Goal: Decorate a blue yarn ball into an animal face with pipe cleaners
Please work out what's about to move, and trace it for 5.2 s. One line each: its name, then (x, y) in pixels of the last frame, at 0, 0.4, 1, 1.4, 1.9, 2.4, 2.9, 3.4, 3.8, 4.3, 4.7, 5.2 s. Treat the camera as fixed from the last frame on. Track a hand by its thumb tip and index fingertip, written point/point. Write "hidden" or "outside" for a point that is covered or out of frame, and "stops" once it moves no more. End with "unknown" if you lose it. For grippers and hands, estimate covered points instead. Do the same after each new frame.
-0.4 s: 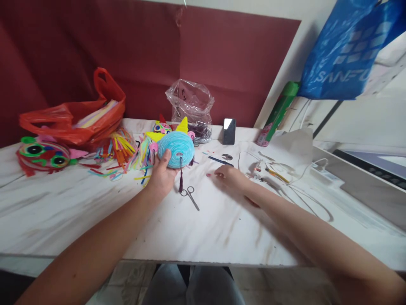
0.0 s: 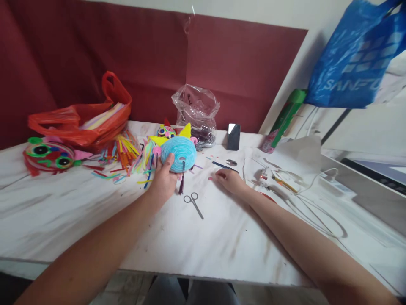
blue yarn ball animal head with yellow ears: (179, 154) (182, 159) (183, 159) (185, 160) (185, 160) (186, 160) (187, 161) (189, 161) stops
small pink pipe cleaner coil: (211, 178) (211, 177) (212, 174) (210, 175) (199, 168) (198, 168) (198, 170) (200, 170) (200, 168) (195, 166) stops
left hand: (174, 153)/(168, 146) (178, 157)/(170, 150) (180, 158)/(173, 150) (183, 160)/(175, 152) (188, 165)/(173, 154) (188, 165)/(175, 154) (189, 165)/(176, 156) (190, 166)/(178, 156) (190, 164)/(179, 153) (188, 161)/(182, 150) (189, 163)/(181, 152) (187, 162)/(181, 154)
right hand: (218, 178)/(214, 179) (213, 176)/(212, 179) (214, 174)/(215, 176) (211, 175)/(211, 175) (199, 167)/(201, 171) (198, 167)/(202, 172) (197, 169)/(201, 172) (199, 168)/(204, 171) (200, 165)/(208, 172) (207, 168)/(204, 169) (204, 177)/(193, 167) (204, 178)/(193, 166)

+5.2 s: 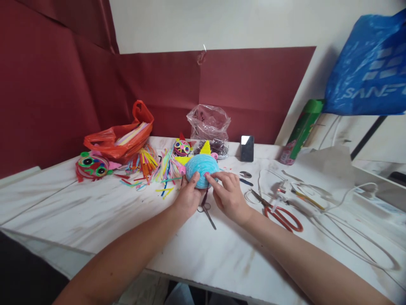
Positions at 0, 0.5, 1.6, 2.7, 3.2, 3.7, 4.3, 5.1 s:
small pink pipe cleaner coil: (206, 175) (205, 175) (207, 175) (207, 175) (205, 175) (211, 180) (211, 182) (199, 179)
left hand: (199, 171)/(194, 164) (199, 171)/(195, 164) (198, 172)/(190, 161) (199, 173)/(190, 161) (198, 170)/(192, 160) (204, 176)/(196, 163) (206, 177)/(196, 164) (193, 170)/(200, 166)
right hand: (215, 186)/(204, 174) (217, 185)/(206, 174) (215, 181)/(215, 187) (213, 190)/(204, 180) (219, 182)/(215, 181) (214, 178)/(222, 184) (214, 180)/(224, 185) (229, 168)/(229, 161)

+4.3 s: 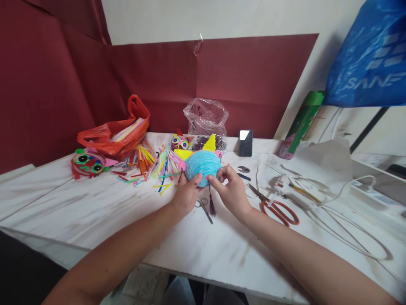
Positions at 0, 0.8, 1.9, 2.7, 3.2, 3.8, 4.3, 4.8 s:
blue yarn ball animal head with yellow ears: (203, 168) (202, 166) (207, 164) (209, 165) (212, 165) (214, 171) stops
small pink pipe cleaner coil: (207, 178) (195, 175) hidden hidden hidden hidden hidden hidden
left hand: (202, 173)/(192, 160) (188, 166)/(197, 162) unknown
right hand: (210, 176)/(220, 181) (225, 163)/(226, 156) (206, 183)/(223, 153) (219, 175)/(214, 160) (222, 167)/(214, 159) (244, 154)/(248, 164) (210, 263)/(212, 277) (219, 261)/(207, 258)

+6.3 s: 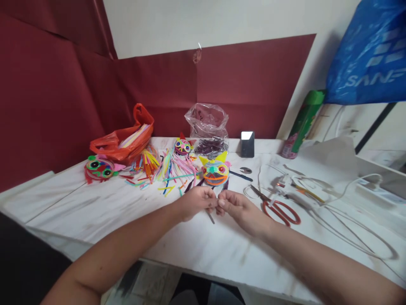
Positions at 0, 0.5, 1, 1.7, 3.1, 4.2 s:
blue yarn ball animal head with yellow ears: (216, 173) (216, 173) (216, 173) (207, 162) (197, 163) (211, 168)
small pink pipe cleaner coil: hidden hidden hidden hidden (204, 166) (215, 182)
left hand: (225, 201)/(214, 202) (213, 192)/(210, 194) (205, 175)/(199, 170) (198, 163)/(202, 159) (179, 156)/(195, 157) (196, 159)/(205, 162)
right hand: (219, 199)/(223, 208) (215, 188)/(219, 196) (238, 160)/(238, 172) (227, 160)/(219, 160) (222, 168)/(220, 172) (217, 182)/(215, 159)

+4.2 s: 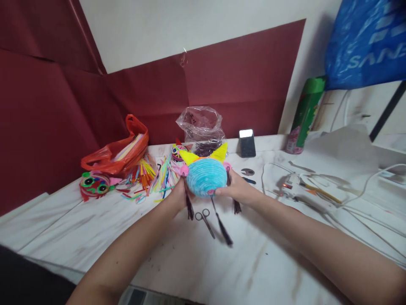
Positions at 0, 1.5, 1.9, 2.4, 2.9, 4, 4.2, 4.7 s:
blue yarn ball animal head with yellow ears: (207, 176) (214, 167) (218, 164) (218, 165) (219, 164) (215, 168) (216, 168) (219, 168)
small pink pipe cleaner coil: (211, 192) (215, 179) (219, 173) (220, 176) (223, 176) hidden hidden hidden
left hand: (190, 167)/(200, 170) (199, 177)/(195, 167) (199, 179)/(198, 170) (204, 178)/(202, 180) (193, 175)/(193, 175) (208, 189)/(205, 173) (210, 191)/(206, 173) (214, 194)/(207, 174)
right hand: (211, 193)/(210, 166) (221, 173)/(219, 160) (224, 167)/(222, 160) (223, 170)/(221, 154) (228, 170)/(225, 156) (217, 180)/(225, 162) (217, 179)/(225, 163) (219, 184)/(230, 159)

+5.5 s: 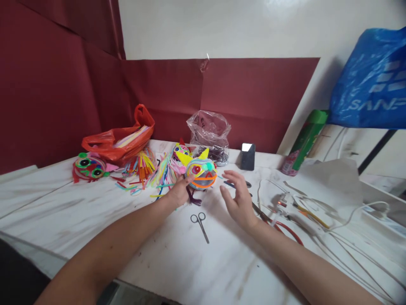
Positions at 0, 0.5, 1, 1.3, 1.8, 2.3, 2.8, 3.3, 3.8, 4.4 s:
blue yarn ball animal head with yellow ears: (202, 174) (210, 180) (215, 181) (215, 182) (227, 171) (208, 172) (217, 179) (204, 170) (206, 149) (203, 200)
left hand: (195, 175)/(198, 170) (198, 183)/(204, 175) (203, 183)/(202, 177) (204, 184)/(202, 179) (205, 182)/(197, 169) unknown
right hand: (222, 187)/(221, 176) (215, 188)/(212, 175) (222, 190)/(216, 174) (221, 191)/(217, 175) (234, 177)/(232, 167) (232, 162)/(226, 158) (222, 156)/(225, 159) (222, 153)/(226, 154) (232, 121)/(238, 124) (218, 207)/(205, 190)

